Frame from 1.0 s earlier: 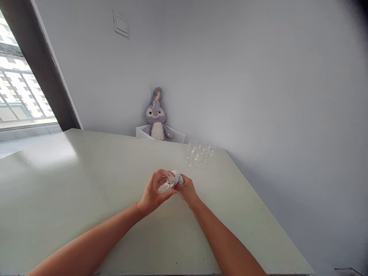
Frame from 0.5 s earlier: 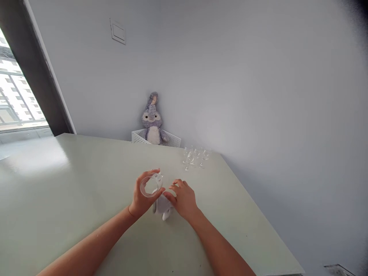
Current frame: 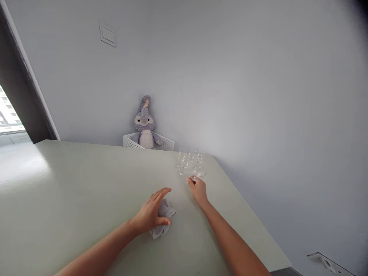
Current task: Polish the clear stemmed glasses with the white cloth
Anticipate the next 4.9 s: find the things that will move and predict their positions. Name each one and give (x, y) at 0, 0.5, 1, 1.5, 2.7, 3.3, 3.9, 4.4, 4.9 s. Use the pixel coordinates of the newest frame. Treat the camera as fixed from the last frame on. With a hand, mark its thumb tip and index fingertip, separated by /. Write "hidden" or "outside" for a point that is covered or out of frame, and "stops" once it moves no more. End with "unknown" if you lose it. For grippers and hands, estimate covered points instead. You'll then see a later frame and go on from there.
clear stemmed glass: (198, 173) (195, 164) (191, 168) stops
white cloth: (163, 218) (166, 217) (160, 201) (163, 206) (169, 197) (151, 164) (62, 173) (44, 186) (164, 218)
left hand: (171, 223)/(170, 189) (166, 222)/(173, 197) (162, 196)/(162, 190) (160, 198)/(163, 196) (178, 207)/(178, 195) (158, 169)/(157, 164) (80, 172)/(73, 170) (80, 183)/(73, 180) (168, 232)/(170, 215)
right hand: (187, 179)/(187, 179) (191, 171)/(191, 174) (189, 182)/(188, 183) (171, 195)/(166, 193) (196, 189)/(193, 192) (194, 191)/(190, 195) (194, 193)/(191, 197) (194, 190)/(191, 193) (186, 204)/(180, 205)

